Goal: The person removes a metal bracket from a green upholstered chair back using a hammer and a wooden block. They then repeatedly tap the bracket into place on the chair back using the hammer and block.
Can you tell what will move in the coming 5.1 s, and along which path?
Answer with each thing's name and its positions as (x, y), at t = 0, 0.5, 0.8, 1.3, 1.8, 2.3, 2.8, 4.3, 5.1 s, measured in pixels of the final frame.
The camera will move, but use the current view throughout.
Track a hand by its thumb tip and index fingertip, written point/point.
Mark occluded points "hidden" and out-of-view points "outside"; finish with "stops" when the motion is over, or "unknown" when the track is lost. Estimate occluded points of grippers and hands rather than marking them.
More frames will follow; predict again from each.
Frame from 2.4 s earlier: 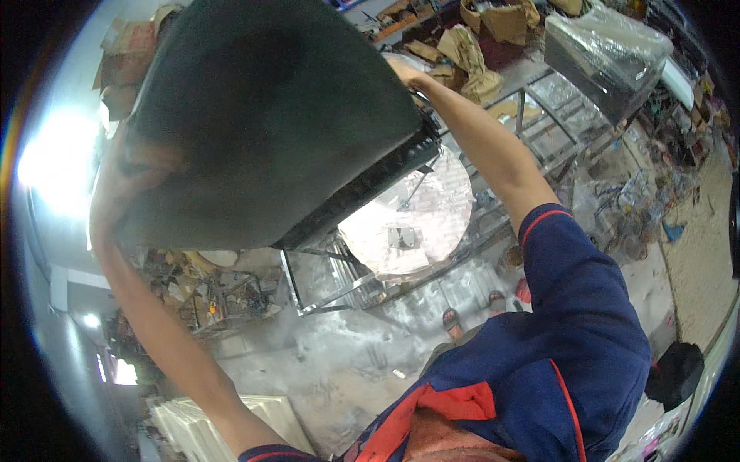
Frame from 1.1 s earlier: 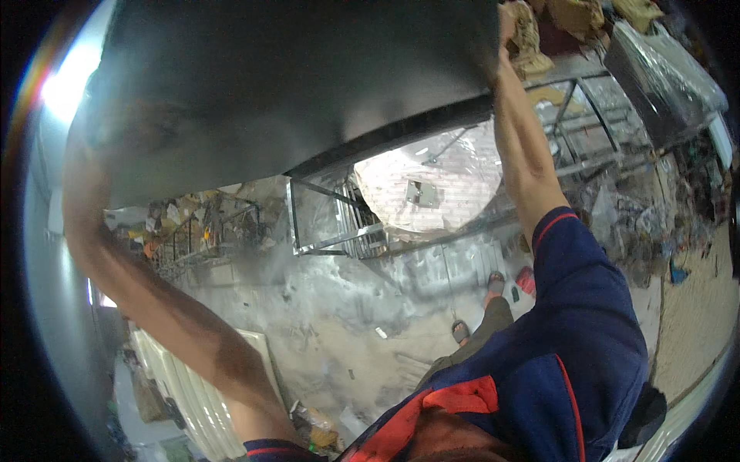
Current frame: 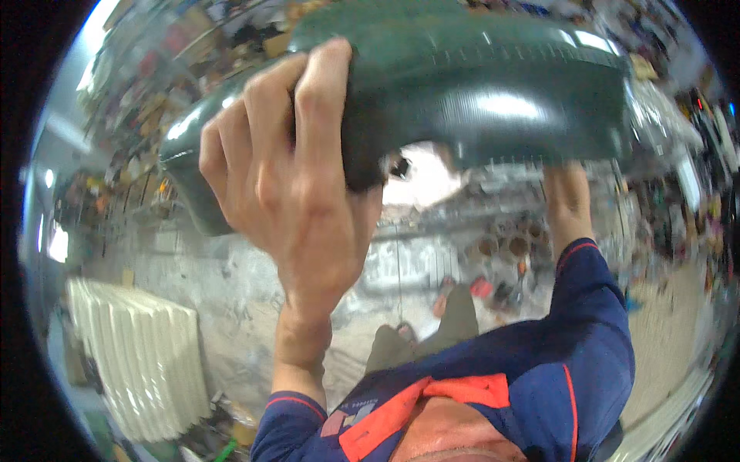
green upholstered chair back: (410, 98) (522, 53) (476, 63) (466, 65) (354, 26) (316, 45) (368, 61) (514, 40) (575, 55)
flat metal strip: hidden (523, 242) (600, 221) (554, 163) (512, 155) (492, 169) (529, 142) stops
left hand: (369, 139)/(336, 44) (380, 196)/(366, 4) (276, 155)/(226, 60) (352, 79)/(295, 41) (231, 145)/(109, 89) (202, 167)/(82, 97) (267, 141)/(159, 48) (339, 32)/(316, 43) (407, 23)/(378, 25)
right hand: (553, 72)/(552, 81) (501, 231)/(507, 233) (574, 214)/(574, 218) (454, 196)/(454, 184) (397, 174)/(402, 166) (397, 176)/(401, 165) (411, 222)/(421, 208) (573, 289)/(574, 280) (635, 73)/(642, 47)

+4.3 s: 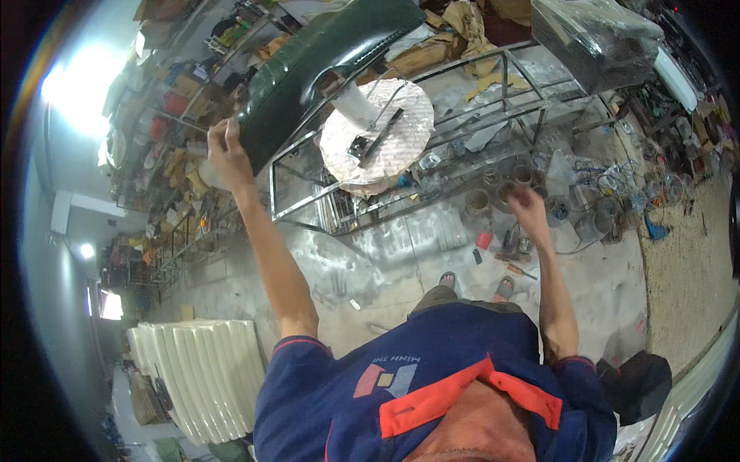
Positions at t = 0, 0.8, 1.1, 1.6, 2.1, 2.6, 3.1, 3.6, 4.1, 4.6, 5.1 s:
green upholstered chair back: (312, 64) (311, 74) (314, 72) (301, 87) (300, 82) (297, 83) (290, 85) (287, 84) (293, 83) (300, 74) (305, 65)
left hand: (231, 119)/(233, 120) (241, 110)/(245, 106) (239, 114)/(245, 104) (237, 111)/(244, 106) (236, 110)/(242, 107) (236, 112)/(243, 110) (240, 107)/(241, 105) (237, 110)/(241, 109) (238, 107)/(244, 104) stops
right hand: (511, 202)/(513, 195) (398, 15)/outside (400, 18)/outside (360, 106)/(346, 80) (341, 92)/(337, 90) (349, 95)/(337, 91) (366, 113)/(346, 89) (366, 112)/(343, 86) stops

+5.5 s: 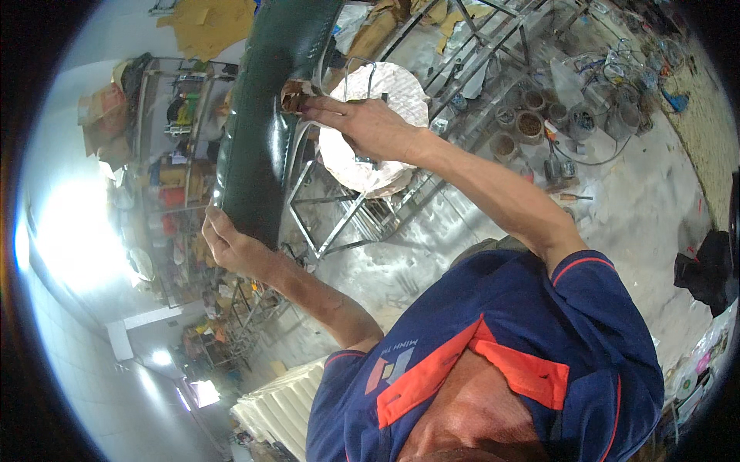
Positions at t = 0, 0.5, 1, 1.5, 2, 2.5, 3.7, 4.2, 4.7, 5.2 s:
wooden-handled chisel: (575, 198) (575, 198) (575, 198) (575, 198) (575, 198) (575, 198) (534, 198) (539, 170) (442, 364) (456, 148)
wooden block: (563, 185) (563, 185) (563, 185) (563, 185) (563, 185) (563, 185) (578, 193) (612, 191) (614, 190) (606, 196)
left hand: (207, 209)/(220, 203) (207, 214)/(217, 205) (206, 218)/(213, 208) (210, 247)/(195, 235) (491, 231)/(490, 228) (565, 209)/(565, 200) (524, 211)/(521, 203) (510, 168)/(500, 136) (486, 232)/(451, 250) (490, 155)/(489, 134)
right hand: (346, 132)/(311, 115) (348, 134)/(310, 116) (342, 137)/(309, 117) (470, 208)/(465, 203) (568, 236)/(567, 231) (570, 206)/(573, 208) (580, 192)/(575, 196) (615, 192)/(611, 195) (614, 194)/(614, 194) (605, 206)/(609, 201)

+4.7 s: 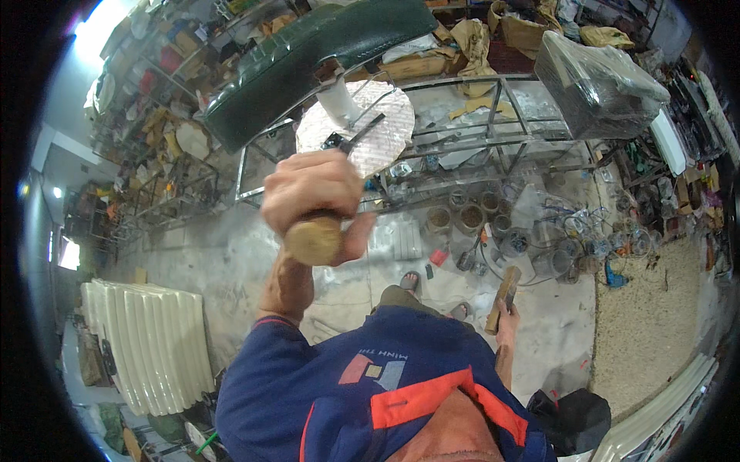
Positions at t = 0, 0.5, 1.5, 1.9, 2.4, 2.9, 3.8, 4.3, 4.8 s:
wooden-handled chisel: (314, 231) (388, 167) (357, 148) (359, 142) (364, 138) (356, 135) (301, 69) (313, 78) (330, 109)
wooden block: (503, 299) (494, 300) (483, 318) (479, 321) (487, 312) (483, 314) (465, 319) (479, 322) (478, 325)
left hand: (373, 214)/(349, 203) (409, 190)/(414, 174) (395, 159)/(379, 153) (393, 160)/(376, 151) (401, 159)/(391, 146) (396, 148)/(389, 133) (320, 86)/(314, 55) (337, 83)/(321, 55) (337, 123)/(322, 99)
right hand: (501, 302)/(501, 303) (488, 307)/(495, 307) (475, 324)/(478, 324) (474, 323)/(479, 324) (482, 315)/(485, 318) (476, 321)/(481, 325) (457, 328)/(460, 332) (474, 324)/(475, 328) (473, 328)/(475, 333)

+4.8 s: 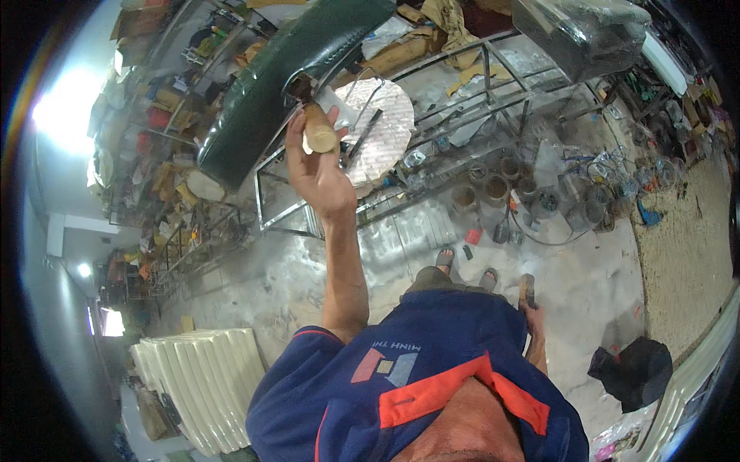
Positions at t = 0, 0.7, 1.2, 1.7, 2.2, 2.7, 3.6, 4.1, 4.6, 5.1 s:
wooden-handled chisel: (314, 124) (322, 112) (319, 104) (318, 92) (321, 89) (321, 89) (359, 117) (352, 134) (324, 100) (316, 95)
wooden block: (526, 297) (513, 293) (515, 296) (510, 239) (422, 105) (348, 97) (443, 106) (456, 158) (446, 176) (424, 152)
left hand: (327, 135)/(305, 115) (298, 116)/(326, 95) (295, 111)/(316, 87) (299, 104)/(308, 87) (299, 99)/(306, 85) (304, 101)/(319, 84) (335, 127)/(360, 102) (336, 140)/(362, 116) (303, 104)/(316, 85) (296, 100)/(303, 86)
right hand: (521, 302)/(524, 305) (507, 299)/(513, 302) (508, 303)/(514, 306) (501, 257)/(517, 244) (386, 168)/(416, 132) (354, 150)/(382, 122) (398, 150)/(424, 122) (434, 185)/(452, 174) (430, 203)/(449, 191) (414, 204)/(442, 162)

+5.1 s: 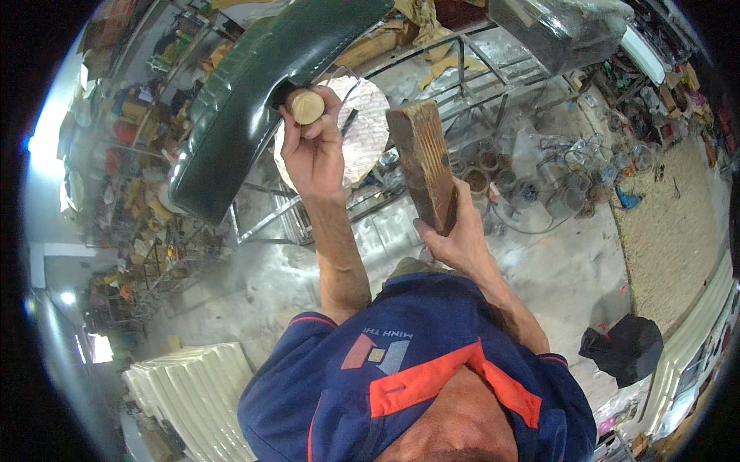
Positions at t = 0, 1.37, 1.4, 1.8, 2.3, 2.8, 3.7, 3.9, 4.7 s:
wooden-handled chisel: (302, 105) (306, 108) (306, 109) (298, 100) (331, 142) (333, 130) (312, 107) (306, 108) (404, 146)
wooden block: (423, 165) (414, 156) (418, 159) (429, 119) (438, 111) (460, 135) (412, 146) (408, 147) (477, 162)
left hand: (278, 112)/(285, 96) (282, 119)/(293, 101) (283, 119)/(292, 101) (280, 114)/(285, 94) (312, 150)/(348, 122) (309, 138)/(342, 110) (288, 121)/(299, 93) (288, 122)/(301, 95) (429, 168)/(414, 148)
right hand: (417, 222)/(443, 175) (396, 214)/(423, 176) (397, 214)/(425, 177) (398, 175)/(425, 145) (414, 164)/(433, 136) (437, 179)/(452, 157) (410, 207)/(429, 176) (405, 210)/(427, 173) (447, 195)/(462, 172)

